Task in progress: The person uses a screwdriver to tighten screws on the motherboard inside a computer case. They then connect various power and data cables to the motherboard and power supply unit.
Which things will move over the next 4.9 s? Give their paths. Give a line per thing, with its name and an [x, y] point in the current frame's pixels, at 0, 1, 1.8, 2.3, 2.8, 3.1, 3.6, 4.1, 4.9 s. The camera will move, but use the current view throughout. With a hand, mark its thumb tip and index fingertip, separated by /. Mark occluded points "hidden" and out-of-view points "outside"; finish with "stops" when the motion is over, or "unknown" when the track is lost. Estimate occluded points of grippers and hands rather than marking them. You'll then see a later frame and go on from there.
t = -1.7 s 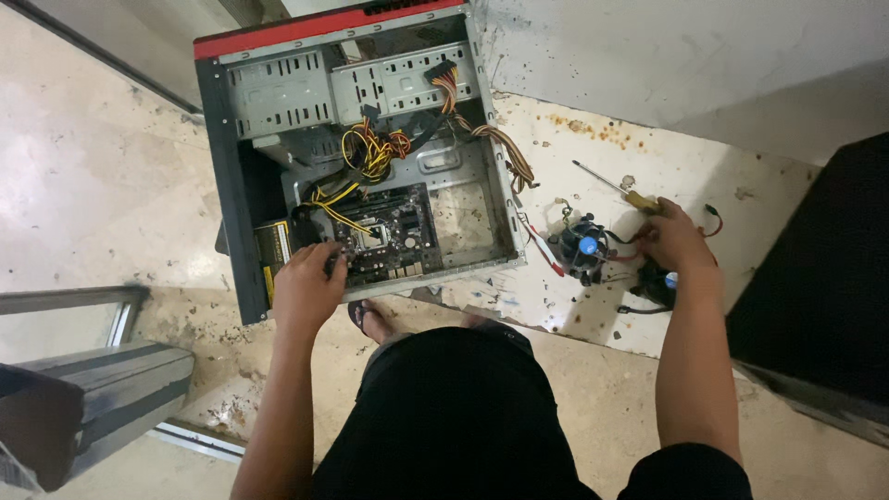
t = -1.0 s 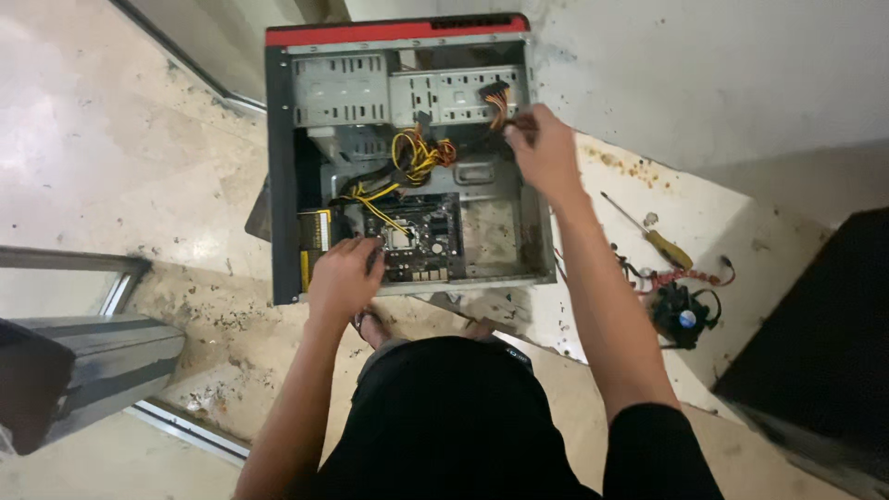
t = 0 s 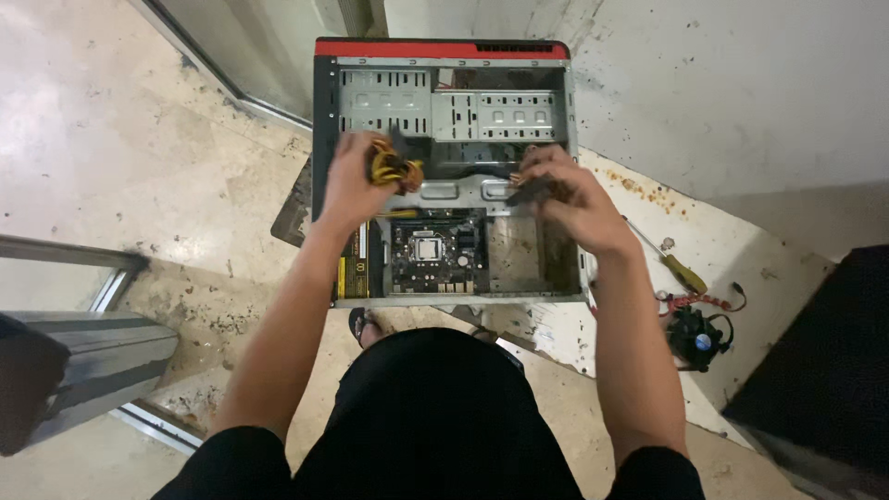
bundle of yellow, red and black power cables: [393, 167] [330, 152] [335, 158] stops
black-sleeved 24-pin power cable: [507, 181] [415, 210] [389, 178] [396, 167] [403, 167] [405, 167] [407, 166] [405, 165] [399, 167]
left hand: [398, 188]/[390, 148] [337, 158]/[319, 138] [349, 175]/[332, 142] [347, 175]/[331, 140] [346, 171]/[330, 135] [344, 174]/[330, 137] [348, 174]/[331, 140] [345, 173]/[328, 141] [341, 168]/[321, 137]
right hand: [525, 201]/[513, 190] [474, 197]/[471, 212] [421, 195]/[415, 181] [417, 186]/[426, 195] [414, 197]/[425, 207] [414, 202]/[421, 208] [410, 203]/[417, 211] [425, 206]/[433, 214] [423, 202]/[428, 207]

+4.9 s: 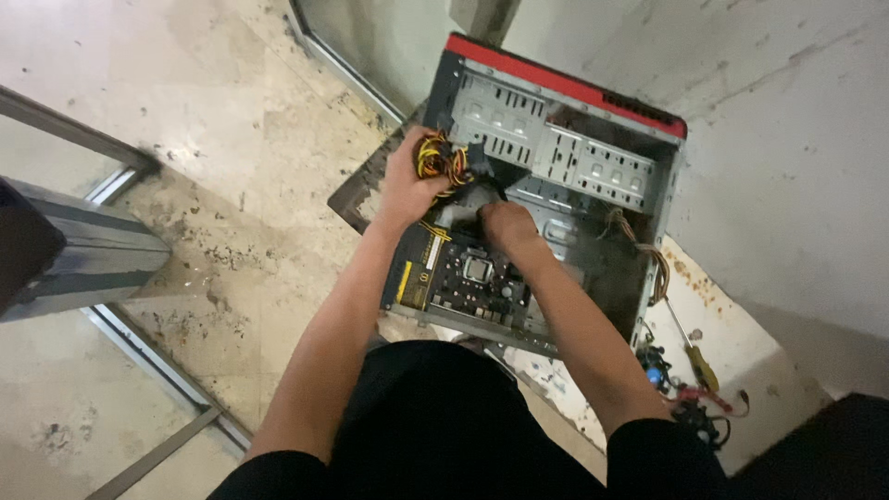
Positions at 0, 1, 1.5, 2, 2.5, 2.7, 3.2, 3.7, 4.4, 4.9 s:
bundle of yellow, red and black power cables: [440, 160] [441, 158] [442, 158] [442, 156] [475, 184] [497, 198] [504, 192] [515, 175] [521, 178] [522, 190]
black-sleeved 24-pin power cable: [495, 187] [498, 186] [497, 188] [494, 185] [484, 188] [479, 190] [467, 194] stops
yellow and black CPU power cable: [435, 229] [435, 229] [435, 229] [435, 229] [435, 229] [435, 229] [435, 229] [435, 229] [466, 241] [455, 248]
left hand: [446, 175]/[438, 138] [449, 177]/[442, 139] [453, 179]/[442, 136] [451, 179]/[445, 142] [492, 205]/[482, 171] [470, 181]/[463, 178] [467, 180]/[466, 170] [471, 194]/[483, 175] [475, 194]/[480, 183] [470, 183]/[481, 173]
right hand: [491, 220]/[493, 226] [484, 221]/[489, 232] [493, 225]/[494, 231] [498, 222]/[495, 224] [495, 217]/[496, 200] [525, 234]/[527, 221] [529, 229]/[533, 208] [526, 224]/[545, 207] [481, 279]/[478, 263] [467, 284]/[470, 291]

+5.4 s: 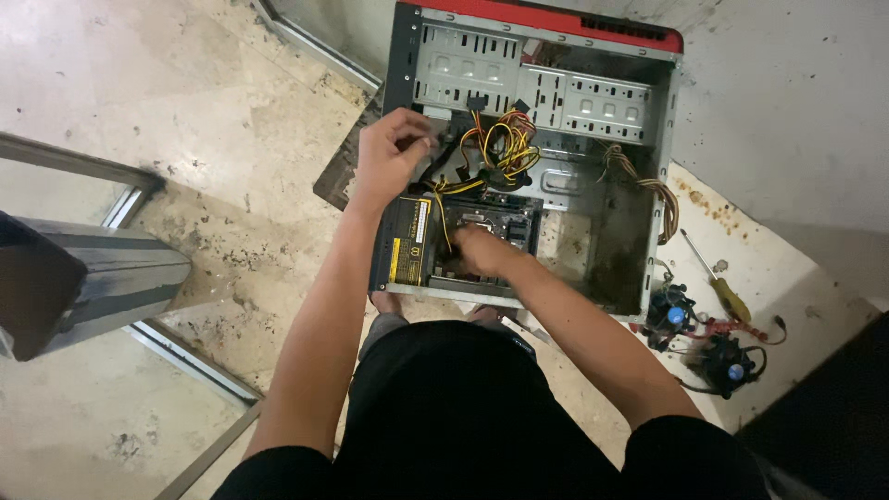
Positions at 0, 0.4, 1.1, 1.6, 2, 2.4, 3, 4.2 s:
yellow and black CPU power cable: [443, 218] [443, 215] [442, 216] [458, 196] [456, 196] [446, 205] [448, 204] [451, 210]
left hand: [428, 140]/[433, 126] [427, 139]/[435, 128] [431, 144]/[436, 133] [442, 161]/[448, 147] [459, 215]/[455, 202] [441, 219]/[445, 211] [417, 211]/[427, 204] [417, 216]/[424, 212]
right hand: [458, 270]/[457, 247] [437, 264]/[440, 262] [447, 260]/[469, 263] [455, 212]/[452, 215] [458, 203]/[459, 214] [449, 227]/[456, 203] [455, 224]/[446, 212] [458, 248]/[466, 257]

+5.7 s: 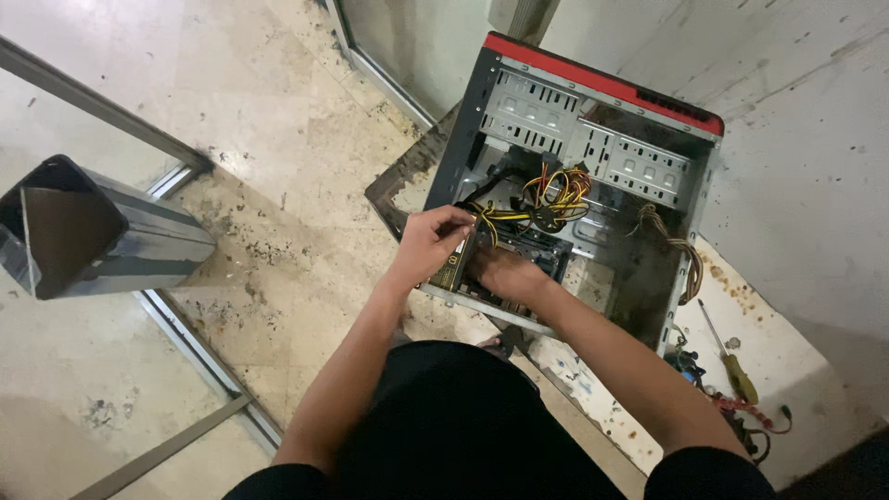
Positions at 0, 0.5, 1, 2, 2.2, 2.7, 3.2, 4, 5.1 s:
right hand: [477, 271]/[481, 273] [480, 275]/[477, 274] [490, 283]/[497, 286] [486, 277]/[476, 272] [483, 282]/[474, 276] [478, 284]/[476, 275] [475, 266]/[476, 273] [481, 280]/[483, 285] [482, 282]/[472, 282]

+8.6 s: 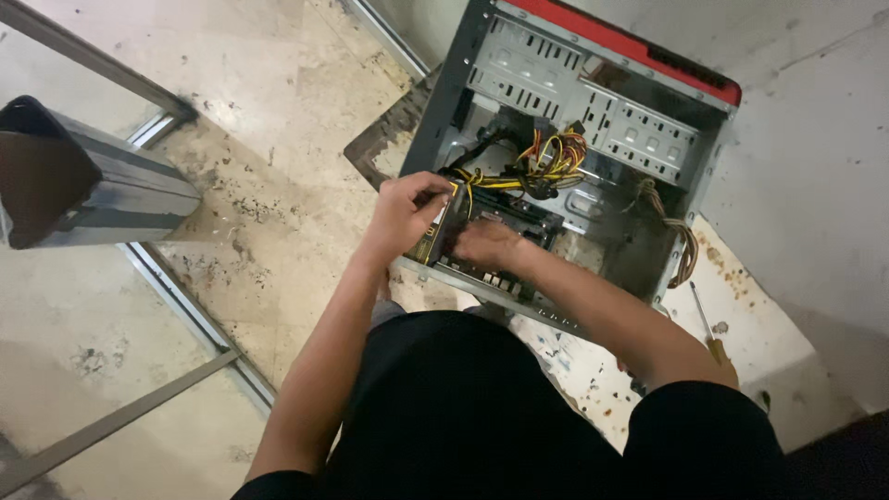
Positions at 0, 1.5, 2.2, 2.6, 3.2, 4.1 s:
yellow and black CPU power cable: [469, 199] [480, 205] [498, 199] [501, 200] [499, 209] [481, 205]
left hand: [446, 193]/[455, 185] [442, 189]/[452, 184] [479, 225]/[486, 216] [495, 248]/[499, 236] [481, 254]/[489, 240] [426, 196]/[433, 194]
right hand: [464, 253]/[474, 260] [461, 259]/[467, 265] [500, 243]/[514, 213] [495, 251]/[513, 218] [488, 250]/[495, 244] [460, 248]/[487, 256]

